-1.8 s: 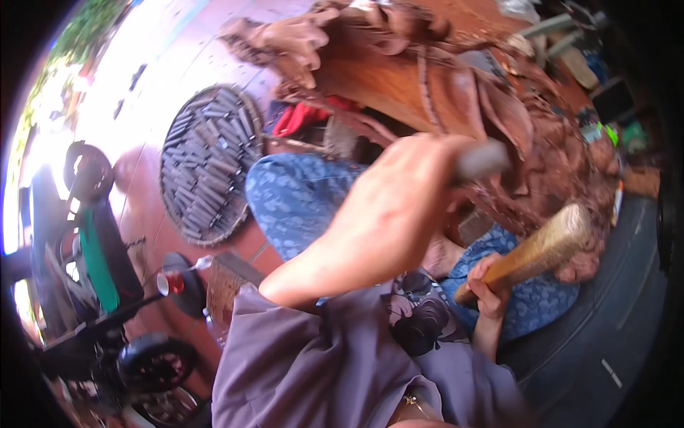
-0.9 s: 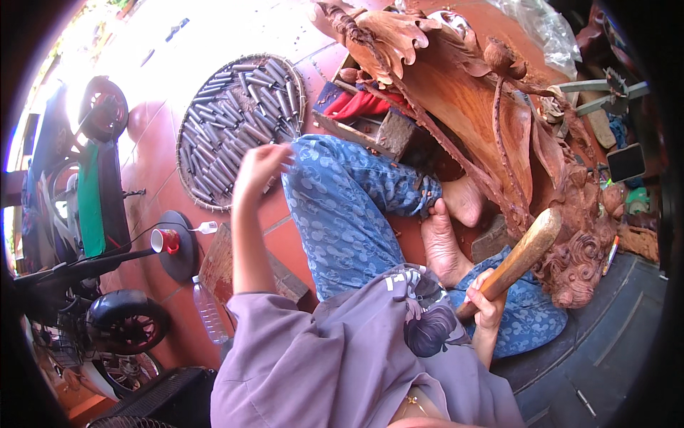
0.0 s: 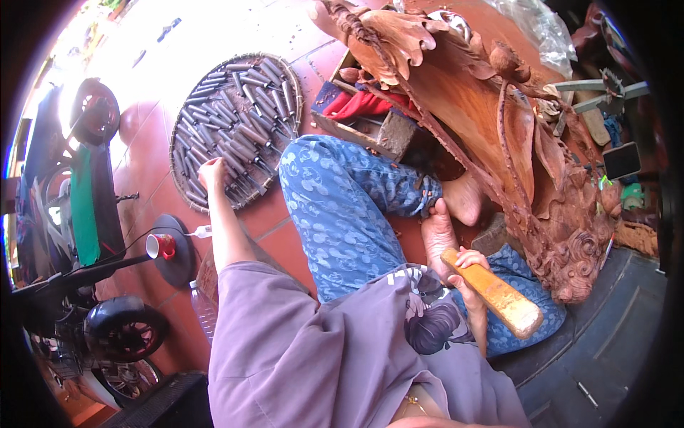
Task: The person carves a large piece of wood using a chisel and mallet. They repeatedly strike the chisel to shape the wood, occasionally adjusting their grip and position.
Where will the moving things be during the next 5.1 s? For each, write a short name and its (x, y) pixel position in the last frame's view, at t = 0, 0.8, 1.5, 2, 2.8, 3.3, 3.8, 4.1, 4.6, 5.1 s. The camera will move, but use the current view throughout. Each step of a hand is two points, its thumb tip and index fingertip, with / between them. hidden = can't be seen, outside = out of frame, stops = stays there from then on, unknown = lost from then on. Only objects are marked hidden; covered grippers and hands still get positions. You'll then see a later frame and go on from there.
wooden mallet: (496, 293) (497, 294) (502, 300) (501, 306) (575, 248) (579, 268) (514, 347) (442, 321) (425, 300) (448, 291)
narrow chisel with dark handle: (213, 167) (210, 134) (574, 191) (586, 182) (585, 205) (583, 221) (490, 205) (488, 216) (449, 10) (443, 7)
left hand: (219, 160)/(218, 160) (223, 128)/(222, 129) (591, 195)/(573, 191) (591, 150)/(567, 161) (580, 134)/(558, 148) (599, 192)/(580, 201) (532, 298)/(527, 245) (506, 243)/(471, 204) outside outside
right hand: (444, 279)/(463, 267) (450, 273)/(464, 265) (444, 277)/(463, 263) (447, 278)/(464, 266) (498, 257)/(511, 264) (488, 277)/(508, 275) (465, 284)/(476, 281) (446, 276)/(458, 270) (447, 276)/(457, 268) (460, 269)/(475, 247)

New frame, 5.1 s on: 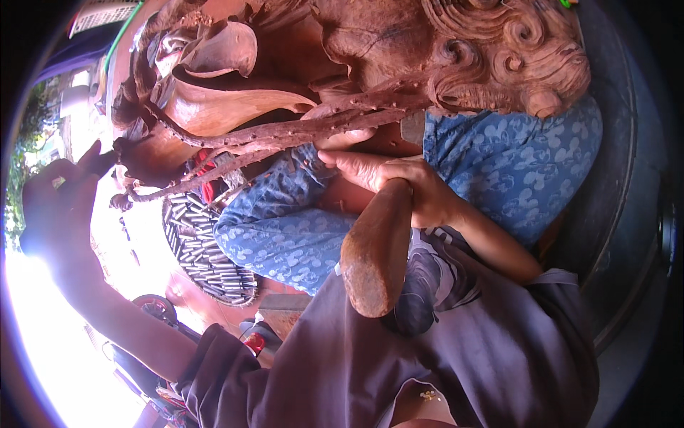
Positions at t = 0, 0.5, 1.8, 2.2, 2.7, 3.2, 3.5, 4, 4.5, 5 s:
wooden mallet: (378, 246) (385, 239) (183, 75) (213, 79) (448, 207) (451, 187) (458, 183) (453, 178) (478, 193) (569, 232)
wide flat chisel with grey handle: hidden hidden hidden hidden hidden hidden hidden hidden (282, 231) (222, 103)
narrow chisel with dark handle: (94, 169) (93, 128) (105, 97) (88, 137) (203, 270) (231, 275) hidden hidden hidden hidden
left hand: (76, 184)/(67, 167) (113, 126)/(103, 114) (126, 91)/(114, 72) (90, 142)/(78, 118) (195, 262)/(196, 266) (224, 270)/(215, 279) (229, 207)/(232, 201) (327, 94)/(314, 77) (314, 228)/(305, 207) (296, 142)/(261, 139)
right hand: (378, 208)/(365, 176) (379, 210)/(359, 176) (292, 158)/(320, 90) (316, 184)/(334, 113) (381, 219)/(392, 195) (386, 212)/(394, 185) (393, 209)/(397, 182) (396, 209)/(390, 180) (396, 218)/(395, 183) (401, 231)/(411, 185)

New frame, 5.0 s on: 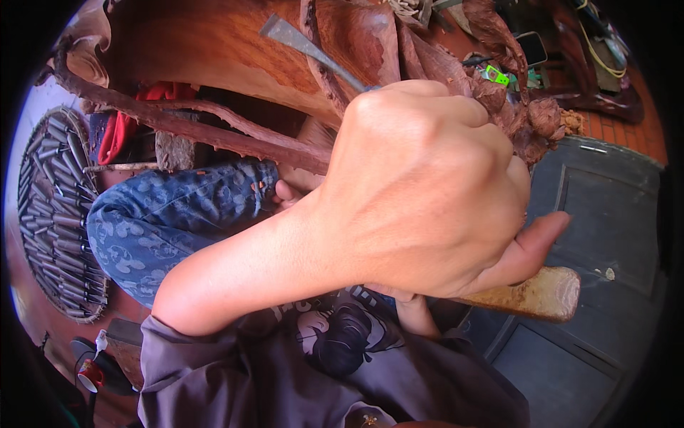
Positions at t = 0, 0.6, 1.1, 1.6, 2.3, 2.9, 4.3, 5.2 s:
wooden mallet: (513, 293) (481, 305) (461, 310) (452, 272) (464, 260) (469, 294) (468, 301) (472, 281)
wide flat chisel with grey handle: (358, 86) (322, 74) (317, 87) (308, 64) (290, 48) (317, 78) (307, 45) (305, 61)
left hand: (514, 234)/(459, 198) (511, 223)/(455, 176) (464, 207)/(417, 187) (471, 168)/(440, 158) (477, 121)/(435, 134) (490, 233)/(419, 194) (490, 152)/(440, 151) (474, 191)/(439, 172)
right hand: (363, 291)/(383, 254) (383, 280)/(404, 237) (396, 261)/(415, 218) (373, 230)/(382, 194) (360, 243)/(380, 232) (360, 250)/(382, 234) (370, 244)/(385, 218) (359, 253)/(375, 225)

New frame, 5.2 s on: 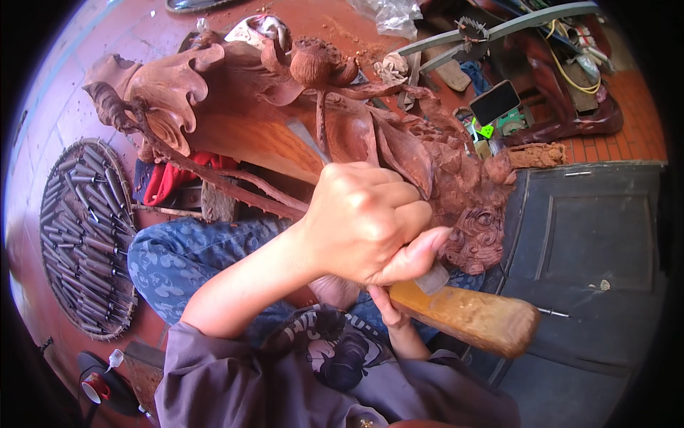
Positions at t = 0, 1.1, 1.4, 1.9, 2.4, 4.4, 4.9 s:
wooden mallet: (460, 312) (462, 298) (463, 321) (468, 293) (478, 304) (474, 274) (481, 299)
wide flat chisel with grey handle: (326, 160) (324, 154) (326, 149) (320, 140) (321, 134) (435, 239) (329, 188)
left hand: (424, 233)/(405, 224) (440, 214)/(404, 218) (447, 206)/(399, 215) (430, 177)/(400, 198) (442, 170)/(418, 185) (451, 187)/(408, 197) (440, 252)/(404, 246)
right hand: (364, 293)/(376, 271) (371, 284)/(385, 276) (373, 303)/(394, 285) (377, 276)/(392, 275) (390, 277)/(405, 273) (372, 284)/(389, 279) (392, 268)/(366, 259)

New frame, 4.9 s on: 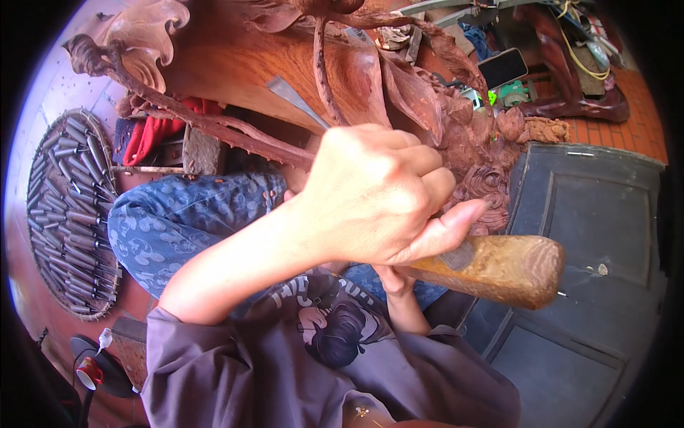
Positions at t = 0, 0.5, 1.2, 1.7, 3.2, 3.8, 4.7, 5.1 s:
wooden mallet: (481, 267) (447, 290) (438, 269) (446, 268) (454, 236) (476, 256) (460, 210) (461, 259)
wide flat chisel with grey handle: (326, 126) (326, 110) (319, 90) (315, 83) (297, 64) (329, 79) (319, 67) (314, 65)
left hand: (454, 206)/(413, 197) (434, 188)/(398, 184) (440, 147)/(399, 164) (445, 134)/(395, 156) (438, 92)/(392, 125) (462, 117)/(429, 138) (465, 98)/(419, 129) (459, 91)/(409, 123)
right hand: (389, 229)/(361, 219) (346, 256)/(368, 220) (352, 245)/(372, 236) (363, 241)/(381, 233) (354, 239)/(371, 234) (371, 255)/(393, 242) (375, 231)/(394, 231) (373, 229)/(393, 227)

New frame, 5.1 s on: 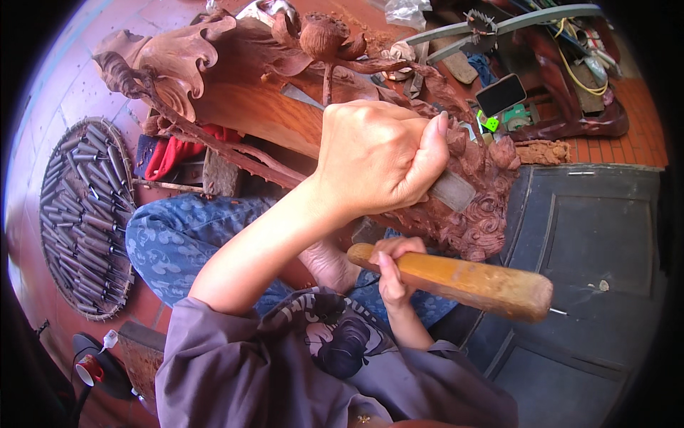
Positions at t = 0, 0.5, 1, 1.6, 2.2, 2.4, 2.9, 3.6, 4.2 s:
wooden mallet: (457, 280) (463, 282) (461, 287) (463, 262) (455, 282) (462, 264) (473, 284) (389, 270) (387, 280)
wide flat chisel with grey handle: (322, 107) (337, 145) (331, 122) (325, 116) (314, 106) (303, 104) (334, 191) hidden hidden
dark-handled carving chisel: hidden hidden hidden hidden hidden hidden hidden (95, 268) (69, 216)
left hand: (445, 128)/(403, 157) (449, 188)/(428, 190) (439, 154)/(416, 173) (436, 136)/(407, 165) (434, 121)/(399, 154) (428, 118)/(393, 149) (461, 251)/(412, 240) (95, 249)/(91, 258) (78, 215)/(68, 221)
right hand: (376, 252)/(394, 251) (378, 272)/(395, 265) (366, 266)/(389, 257) (373, 257)/(391, 254) (380, 257)/(395, 256) (370, 257)/(387, 257) (384, 276)/(395, 257) (333, 275)/(348, 257) (330, 276)/(345, 262)

